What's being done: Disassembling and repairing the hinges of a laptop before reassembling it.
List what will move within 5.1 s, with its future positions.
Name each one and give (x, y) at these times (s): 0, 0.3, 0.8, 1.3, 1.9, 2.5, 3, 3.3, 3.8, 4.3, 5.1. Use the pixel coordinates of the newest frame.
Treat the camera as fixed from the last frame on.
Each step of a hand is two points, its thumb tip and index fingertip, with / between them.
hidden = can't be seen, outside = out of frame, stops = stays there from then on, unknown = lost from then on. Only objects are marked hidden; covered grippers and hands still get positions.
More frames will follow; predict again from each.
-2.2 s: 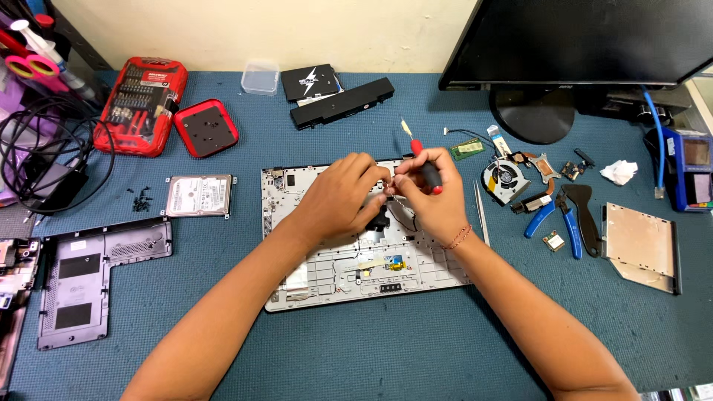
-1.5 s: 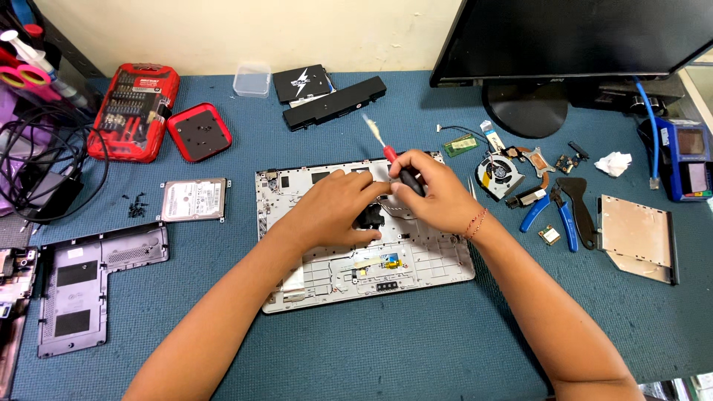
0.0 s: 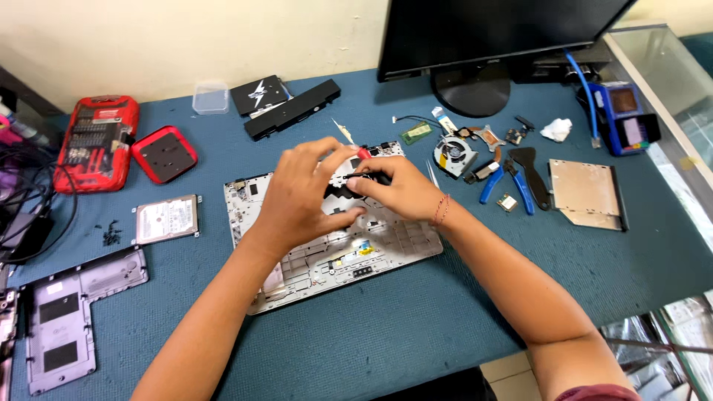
red and black screwdriver: (363, 154) (453, 152) (672, 194) outside outside outside (706, 176) (704, 188) outside (679, 197) (405, 185)
black wired laptop speakers: (348, 187) (425, 173) (609, 199) (661, 224) (649, 225) (662, 212) (656, 197) (644, 211) (651, 208) stops
left hand: (356, 206)/(356, 147) (377, 213)/(375, 164) (457, 287)/(469, 249) (444, 296)/(457, 265) (442, 295)/(455, 265) (445, 295)/(458, 264) (444, 295)/(456, 264) (440, 295)/(453, 264) (438, 294)/(451, 264) (439, 296)/(450, 263) (365, 197)/(356, 167)
right hand: (352, 183)/(352, 187) (445, 164)/(441, 175) (638, 202)/(625, 209) (690, 217)/(670, 230) (680, 219)/(671, 231) (679, 211)/(693, 196) (652, 184)/(671, 184) (666, 193)/(662, 204) (670, 217)/(678, 203) (662, 214)/(651, 186) (409, 198)/(386, 179)

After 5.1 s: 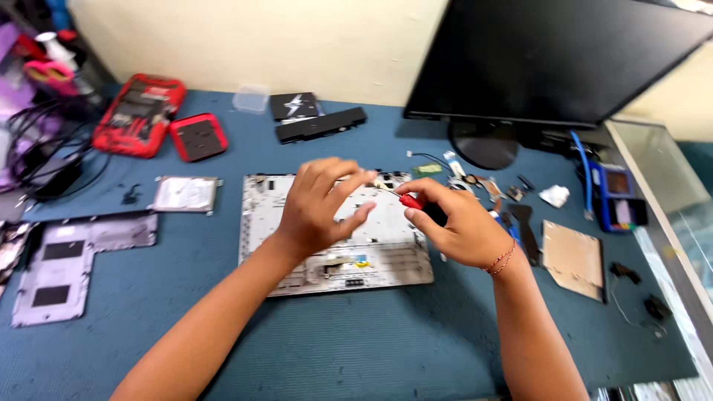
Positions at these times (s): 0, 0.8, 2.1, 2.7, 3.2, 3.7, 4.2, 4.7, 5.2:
red and black screwdriver: (410, 202) (362, 168) (366, 179) (361, 183) (363, 179) (354, 165) (389, 146) (399, 141) (408, 137)
left hand: (373, 203)/(371, 175) (328, 152)/(324, 148) (324, 168)/(338, 152) (332, 168)/(326, 165) (323, 163)/(307, 160) (345, 182)/(335, 174) (335, 188)/(330, 192) (338, 230)/(334, 230) (320, 216)/(322, 225)
right hand: (411, 213)/(394, 192) (366, 177)/(351, 161) (371, 181)/(354, 170) (368, 184)/(351, 173) (370, 183)/(355, 171) (345, 174)/(334, 185) (381, 159)/(370, 164) (392, 154)/(383, 160) (402, 151)/(392, 156)

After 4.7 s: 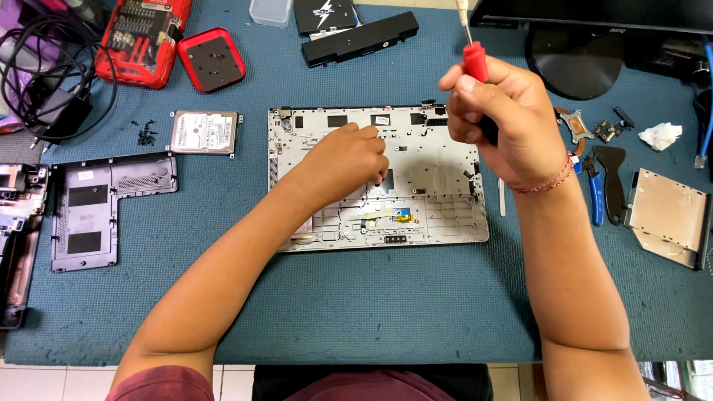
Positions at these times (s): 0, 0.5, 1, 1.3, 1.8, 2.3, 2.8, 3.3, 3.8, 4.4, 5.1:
red and black screwdriver: (475, 61) (490, 55) (493, 54) (432, 83) (442, 81) (443, 77) (443, 78) (445, 75) (437, 81) (427, 89) (423, 94)
left hand: (377, 175)/(373, 175) (356, 158)/(358, 169) (384, 165)/(378, 171) (375, 127)/(376, 135) (385, 125)/(375, 120) (389, 115)/(383, 114) (391, 121)/(374, 113) (388, 112)/(373, 109) (392, 123)/(372, 115) (388, 131)/(363, 124) (388, 133)/(364, 131)
right hand: (462, 83)/(447, 91) (479, 78)/(462, 85) (481, 78)/(465, 83) (395, 110)/(422, 113) (391, 127)/(426, 107) (394, 121)/(420, 100) (396, 120)/(427, 101) (398, 117)/(430, 101) (391, 127)/(422, 110) (379, 141)/(411, 119) (381, 146)/(411, 123)

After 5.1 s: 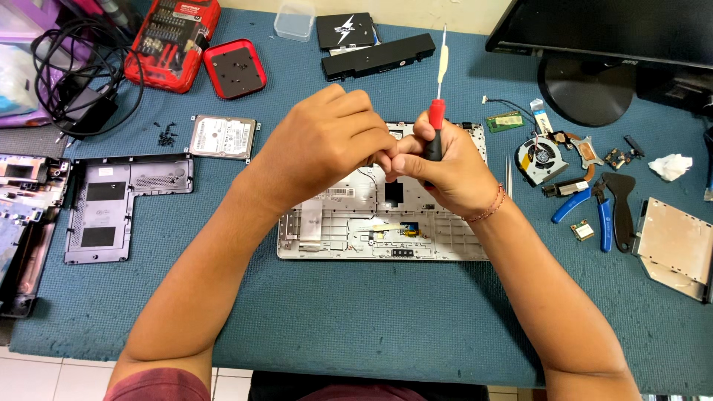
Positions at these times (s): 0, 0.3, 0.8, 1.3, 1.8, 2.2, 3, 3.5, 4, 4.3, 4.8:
red and black screwdriver: (437, 114) (445, 110) (446, 109) (492, 128) (638, 137) outside (695, 150) (605, 164) (629, 154) (707, 152) (602, 155)
left hand: (402, 149)/(378, 145) (400, 146)/(384, 144) (388, 141)/(389, 138) (444, 171)/(448, 175) (560, 178)/(558, 181) (549, 175)/(552, 177) (541, 162)/(555, 166) (548, 180)/(561, 172) (562, 181)/(565, 170) (563, 166)/(554, 163) (566, 168)/(557, 163)
right hand: (392, 160)/(423, 141) (399, 154)/(430, 136) (395, 150)/(429, 132) (441, 176)/(472, 153) (560, 164)/(606, 157) (647, 162)/(691, 159) (655, 158)/(678, 160) (552, 180)/(583, 179) (572, 181)/(606, 173) (632, 164)/(678, 170) (563, 165)/(585, 167)

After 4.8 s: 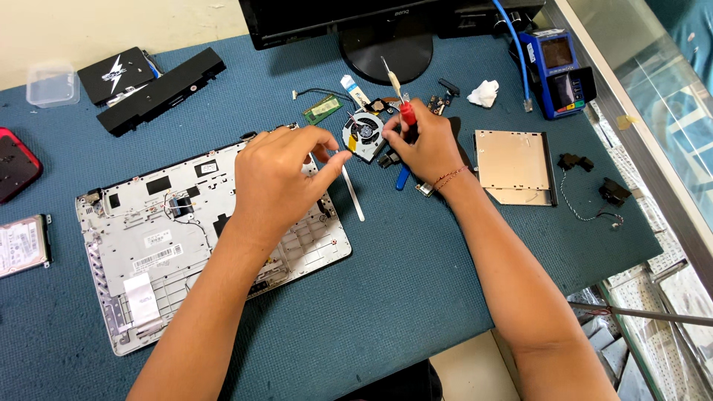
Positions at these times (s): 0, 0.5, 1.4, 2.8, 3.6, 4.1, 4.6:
red and black screwdriver: (408, 113) (422, 112) (398, 129) (352, 159) (215, 128) (333, 134) (339, 125)
silver laptop chassis: (214, 233) (214, 233) (214, 233) (214, 233) (245, 220) (246, 218) (240, 221)
left hand: (344, 151)/(330, 151) (340, 148)/(327, 150) (332, 144)/(322, 149) (61, 220)/(60, 201) (103, 204)/(105, 186) (49, 230)/(45, 197) (53, 246)/(58, 213)
right hand: (383, 133)/(398, 130) (399, 113)/(416, 131) (394, 140)/(391, 132) (343, 168)/(350, 156) (218, 147)/(214, 141) (327, 161)/(338, 159) (331, 166)/(336, 157)

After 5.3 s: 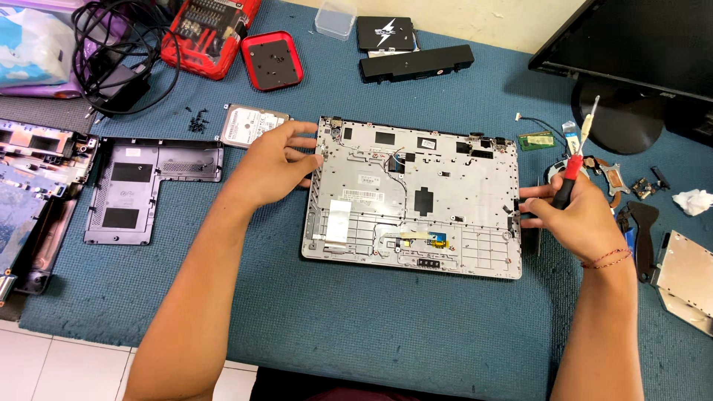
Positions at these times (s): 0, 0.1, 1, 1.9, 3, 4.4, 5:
red and black screwdriver: (573, 167) (568, 170) (529, 125) (530, 125) (532, 125) (521, 129) (460, 108)
left hand: (318, 160)/(320, 132) (317, 164)/(319, 137) (338, 124)/(342, 120) (332, 134)/(334, 125) (324, 125)/(335, 123) (339, 128)/(342, 121) (333, 124)/(336, 119)
right hand: (532, 201)/(553, 195) (532, 203)/(552, 197) (501, 153)/(514, 147) (499, 150)/(529, 150) (501, 150)/(530, 151) (495, 154)/(514, 145) (476, 122)/(471, 107)

